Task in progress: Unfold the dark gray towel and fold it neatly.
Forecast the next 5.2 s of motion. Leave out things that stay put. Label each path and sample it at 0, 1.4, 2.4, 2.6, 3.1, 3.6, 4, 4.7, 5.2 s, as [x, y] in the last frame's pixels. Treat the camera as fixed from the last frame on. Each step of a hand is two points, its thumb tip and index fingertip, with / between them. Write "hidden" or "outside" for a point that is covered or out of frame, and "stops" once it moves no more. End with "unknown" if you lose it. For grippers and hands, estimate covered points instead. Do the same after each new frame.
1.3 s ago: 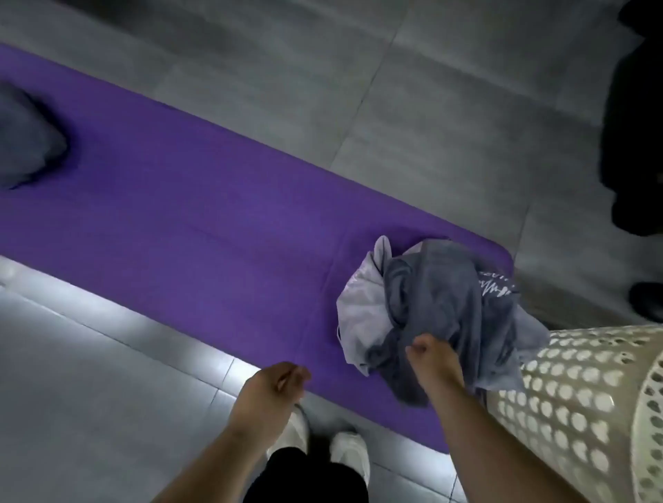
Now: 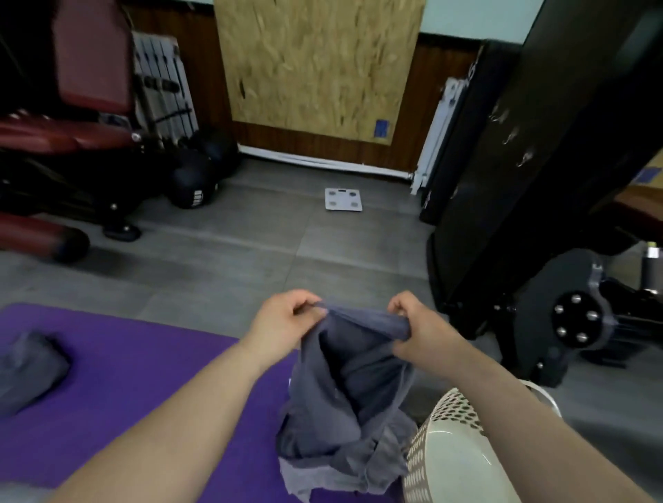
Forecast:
dark gray towel with white logo: [347, 389] [93, 347] [55, 331] [44, 338] outside outside [52, 332] [124, 370] [157, 416]
left hand: [331, 309]/[327, 314] [5, 273]/[2, 278] [4, 269]/outside outside outside outside outside [53, 380]/[38, 382] [144, 407]/[155, 389]
right hand: [390, 338]/[388, 314] [68, 265]/[65, 250] [32, 287]/[22, 282] [46, 286]/[49, 296] [9, 364]/[9, 362] [56, 359]/[21, 362] [106, 316]/[100, 321] [152, 410]/[155, 422] [216, 437]/[230, 436]

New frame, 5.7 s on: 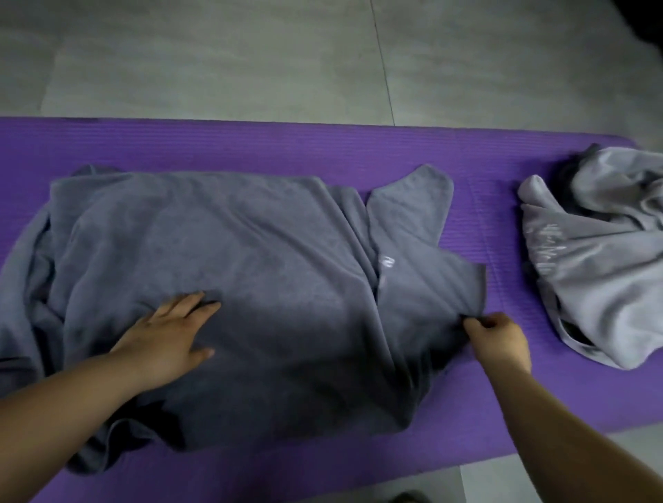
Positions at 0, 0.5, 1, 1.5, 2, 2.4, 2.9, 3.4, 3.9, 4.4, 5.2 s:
dark gray towel with white logo: [238, 306] [276, 310] [309, 305] [310, 266] [292, 268] [303, 315] [258, 326] [157, 339] [229, 338] [214, 347] outside
left hand: [223, 340]/[226, 284] [252, 254]/[250, 221] [237, 219]/[224, 219] [262, 273]/[246, 242] [261, 367]/[269, 365] [195, 392]/[208, 366] outside outside [61, 255]/[60, 251] [10, 363]/[41, 362] outside
right hand: [467, 323]/[475, 330] [481, 260]/[486, 248] [470, 210]/[474, 204] [450, 251]/[463, 227] [522, 343]/[517, 331] [497, 374]/[516, 389] [225, 269]/[218, 251] [104, 318]/[120, 287] [120, 331]/[135, 316] [119, 305]/[125, 270] outside

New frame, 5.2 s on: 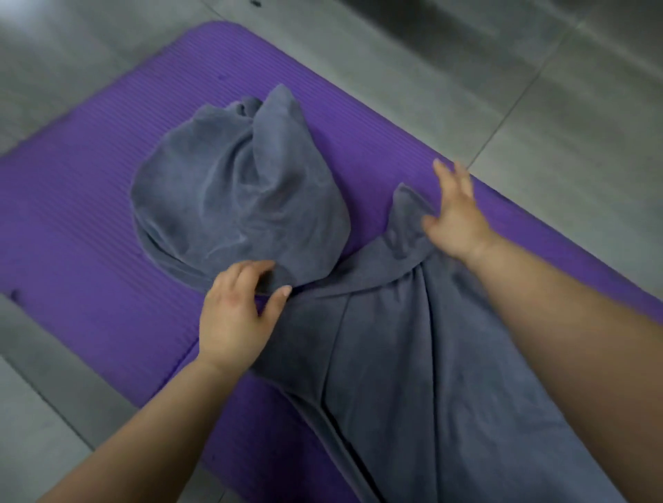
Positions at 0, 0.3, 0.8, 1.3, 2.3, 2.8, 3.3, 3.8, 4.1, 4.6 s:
dark gray towel with white logo: [477, 415] [460, 386] [460, 386] [447, 391] [468, 417] [496, 409] [515, 397] [492, 406] [498, 431] [513, 451]
crumpled dark gray towel: [240, 192] [239, 189] [190, 177] stops
left hand: [291, 281]/[272, 265] [326, 270]/[343, 228] [237, 254]/[236, 230] [294, 364]/[288, 369] [271, 353]/[272, 340] [385, 231]/[383, 224] [436, 189]/[440, 176] [269, 323]/[240, 299] [243, 332]/[240, 340] [226, 356]/[197, 324]
right hand: [427, 215]/[432, 160] [374, 296]/[391, 254] [387, 256]/[403, 245] [415, 204]/[417, 209] [408, 344]/[425, 312] [480, 353]/[500, 334] [482, 354]/[504, 330] [482, 356]/[498, 333] [480, 352]/[498, 323] [479, 376]/[497, 345]

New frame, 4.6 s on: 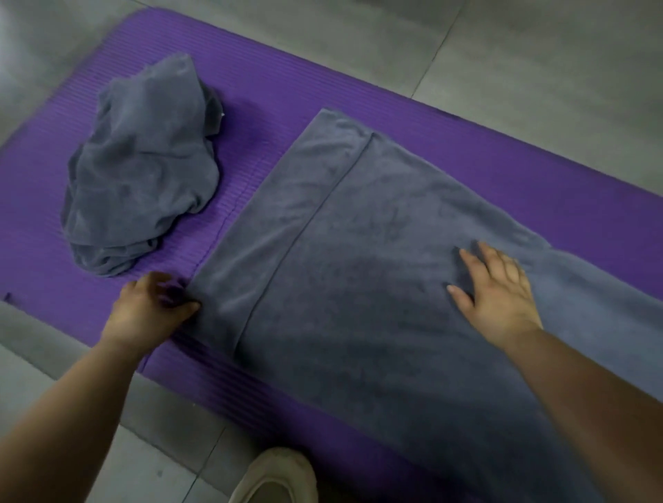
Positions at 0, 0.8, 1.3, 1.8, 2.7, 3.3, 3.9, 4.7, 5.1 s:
dark gray towel with white logo: [466, 332] [535, 368] [546, 373] [544, 357] [527, 350] [566, 367] [589, 379] [502, 349] [491, 338]
left hand: [203, 312]/[172, 290] [577, 242]/[575, 233] [565, 270]/[572, 250] [578, 228]/[586, 192] outside [639, 363]/[607, 320] [629, 365]/[600, 323] [280, 298]/[250, 269] [216, 320]/[199, 301]
right hand: [440, 282]/[459, 254] outside outside outside outside outside outside [437, 317]/[456, 279] [411, 328]/[420, 291]

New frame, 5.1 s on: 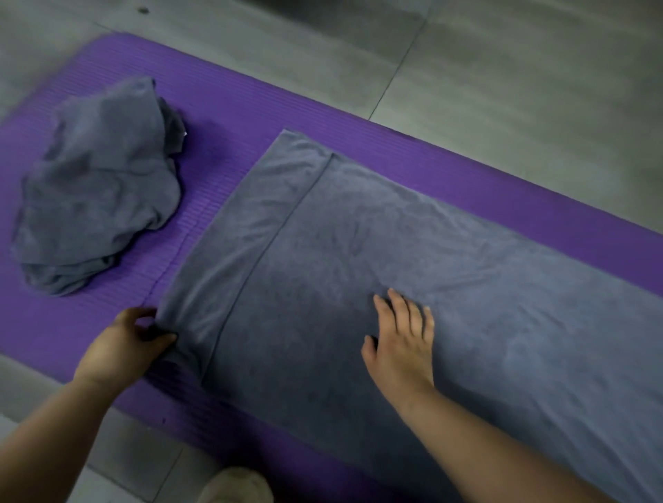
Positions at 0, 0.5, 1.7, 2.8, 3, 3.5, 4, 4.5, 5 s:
dark gray towel with white logo: [445, 342] [466, 345] [526, 370] [537, 374] [544, 379] [560, 373] [637, 314] [611, 32] [575, 14]
left hand: [174, 336]/[156, 317] [283, 382]/[321, 387] [437, 173]/[450, 127] outside outside outside outside outside unknown
right hand: [369, 335]/[378, 300] [289, 331]/[306, 305] [614, 425]/[637, 413] outside outside outside outside unknown

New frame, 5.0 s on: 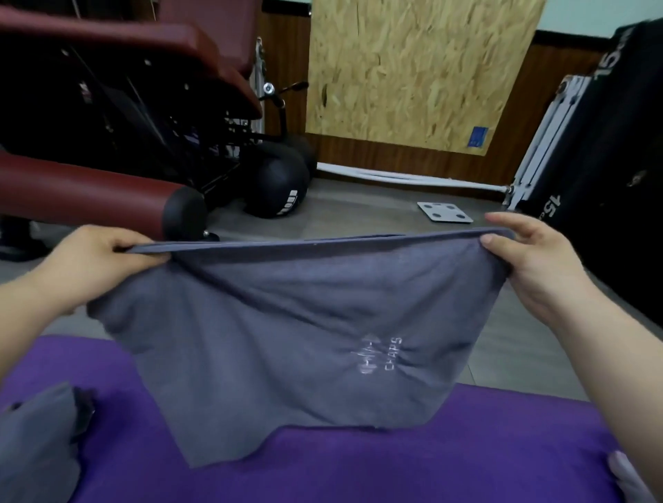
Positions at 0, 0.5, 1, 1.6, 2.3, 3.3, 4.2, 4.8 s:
dark gray towel with white logo: [300, 332] [330, 271] [362, 472] outside outside outside outside outside
left hand: [164, 260]/[167, 270] [201, 165]/[194, 160] outside/[260, 500] outside outside [272, 464]/[267, 451] [262, 398]/[261, 392] [239, 483]/[228, 443]
right hand: [471, 235]/[473, 219] [504, 170]/[497, 162] outside outside outside outside outside outside

